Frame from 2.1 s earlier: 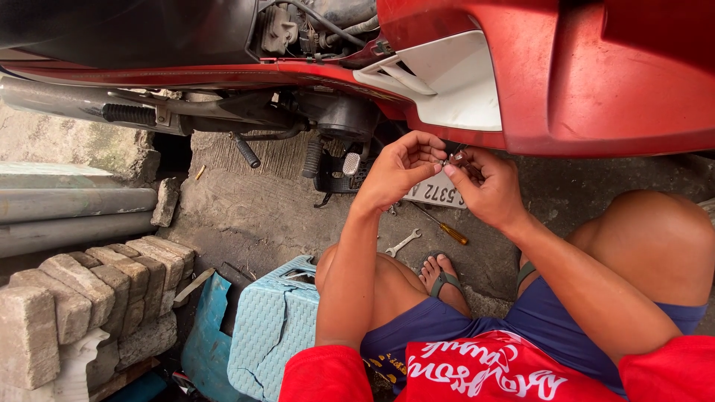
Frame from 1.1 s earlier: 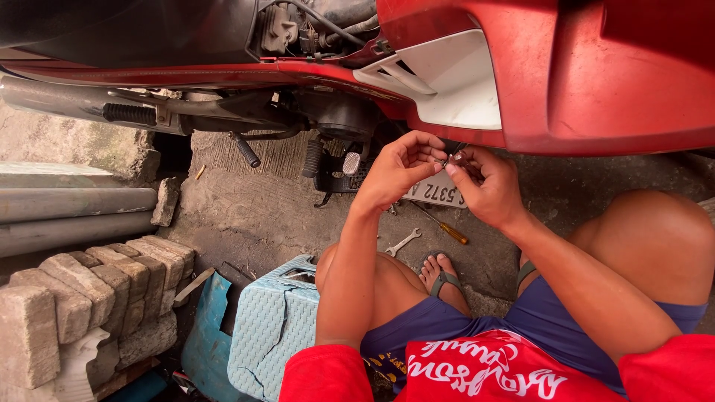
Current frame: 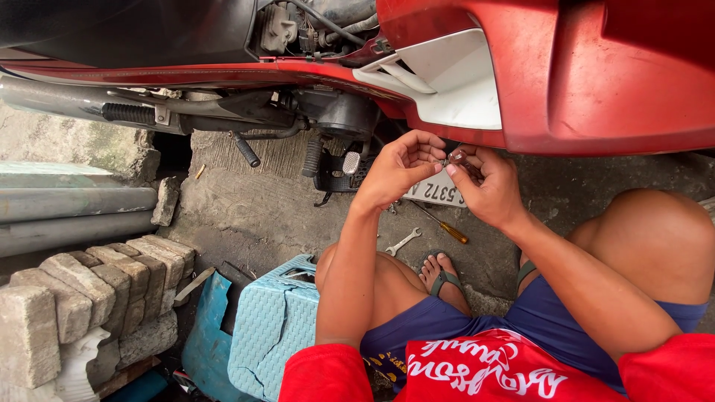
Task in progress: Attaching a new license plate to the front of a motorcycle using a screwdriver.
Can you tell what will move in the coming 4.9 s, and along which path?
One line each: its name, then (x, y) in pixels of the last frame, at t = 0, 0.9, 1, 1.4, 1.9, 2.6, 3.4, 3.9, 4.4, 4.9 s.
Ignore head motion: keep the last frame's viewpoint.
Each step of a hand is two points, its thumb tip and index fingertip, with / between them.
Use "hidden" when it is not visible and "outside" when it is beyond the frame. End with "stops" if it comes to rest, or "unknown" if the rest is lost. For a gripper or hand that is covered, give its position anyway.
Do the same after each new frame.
small silver open-end wrench: (461, 161) (461, 163) (461, 163) (462, 162) (460, 162) hidden hidden hidden (569, 276) hidden
left hand: (442, 170)/(442, 144) (442, 169)/(442, 143) (442, 170)/(442, 144) (443, 171)/(444, 146) (441, 171)/(445, 149) (410, 160)/(410, 153) (395, 167)/(407, 155) (431, 181)/(433, 166) (440, 176)/(446, 160) (696, 280)/(684, 222)
right hand: (450, 162)/(451, 158) (451, 166)/(451, 164) (451, 164)/(452, 167) (453, 162)/(452, 168) (450, 162)/(455, 168) (441, 232)/(447, 229) (455, 241)/(459, 239) (435, 243)/(441, 249) (601, 288)/(547, 268) unknown

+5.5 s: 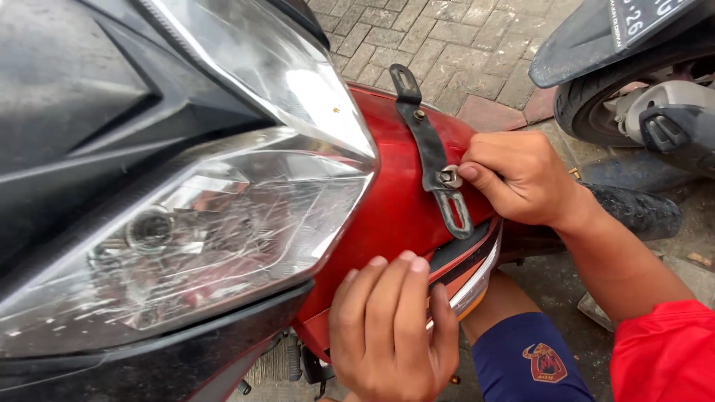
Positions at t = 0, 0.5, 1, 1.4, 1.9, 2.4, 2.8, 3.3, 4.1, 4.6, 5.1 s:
small silver open-end wrench: (454, 175) (449, 180) (447, 171) (448, 170) (450, 175) (450, 170) (451, 166) (475, 136) (454, 177) (456, 174) (454, 168)
left hand: (437, 292)/(421, 266) (454, 277)/(433, 237) (446, 272)/(440, 231) (450, 271)/(442, 232) (449, 281)/(441, 238) (444, 281)/(444, 233) (447, 274)/(439, 233) (461, 273)/(460, 225) stops
right hand: (466, 166)/(478, 178) (454, 171)/(472, 178) (457, 159)/(465, 170) (463, 164)/(467, 167) (464, 172)/(469, 177) (447, 137)/(465, 147) (456, 128)/(476, 112) (489, 150)/(465, 123) (481, 170)/(447, 167) (460, 176)/(446, 154) (458, 139)/(447, 138)

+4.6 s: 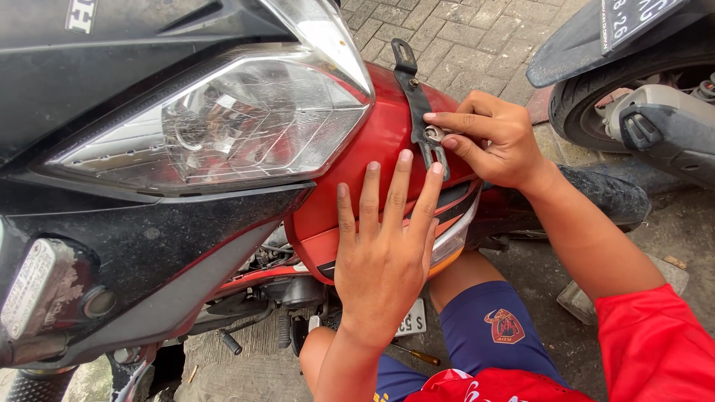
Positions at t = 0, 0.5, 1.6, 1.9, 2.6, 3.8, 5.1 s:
small silver open-end wrench: (440, 134) (439, 128) (465, 104) (501, 48) (584, 224) outside (459, 124)
left hand: (433, 216)/(438, 168) (433, 212)/(437, 169) (438, 216)/(436, 166) (448, 209)/(439, 161) (417, 114)/(427, 57) outside outside
right hand: (443, 136)/(432, 116) (443, 101)/(435, 102) (489, 77)/(441, 95) (530, 31)/(456, 80) (588, 218)/(562, 220) unknown

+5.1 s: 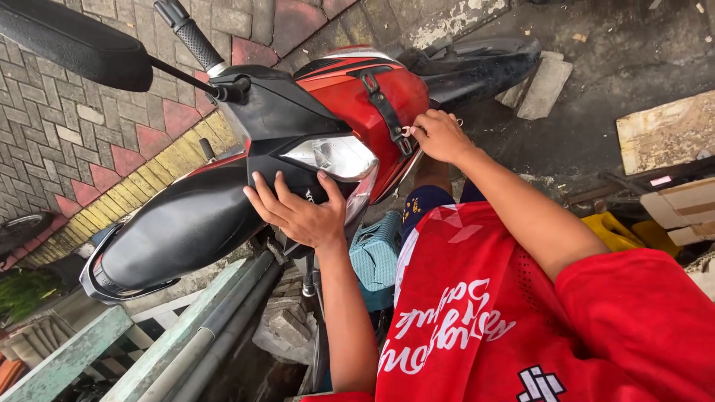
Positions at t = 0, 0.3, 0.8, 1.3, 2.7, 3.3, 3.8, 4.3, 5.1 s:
small silver open-end wrench: (410, 132) (405, 126) (403, 125) (403, 128) (410, 127) (405, 125) (403, 108) (412, 127) (407, 110)
left hand: (317, 172)/(277, 172) (312, 168)/(275, 168) (315, 176)/(282, 172) (314, 181)/(285, 176) (407, 150)/(404, 155) (406, 150)/(405, 149) (407, 148)/(407, 147) (406, 150)/(407, 149) (409, 149)/(401, 143)
right hand: (413, 129)/(417, 130) (406, 124)/(410, 124) (404, 121)/(410, 130) (404, 125)/(410, 132) (413, 123)/(414, 127) (404, 122)/(410, 121) (405, 104)/(412, 101) (414, 127)/(416, 130) (405, 122)/(412, 110)

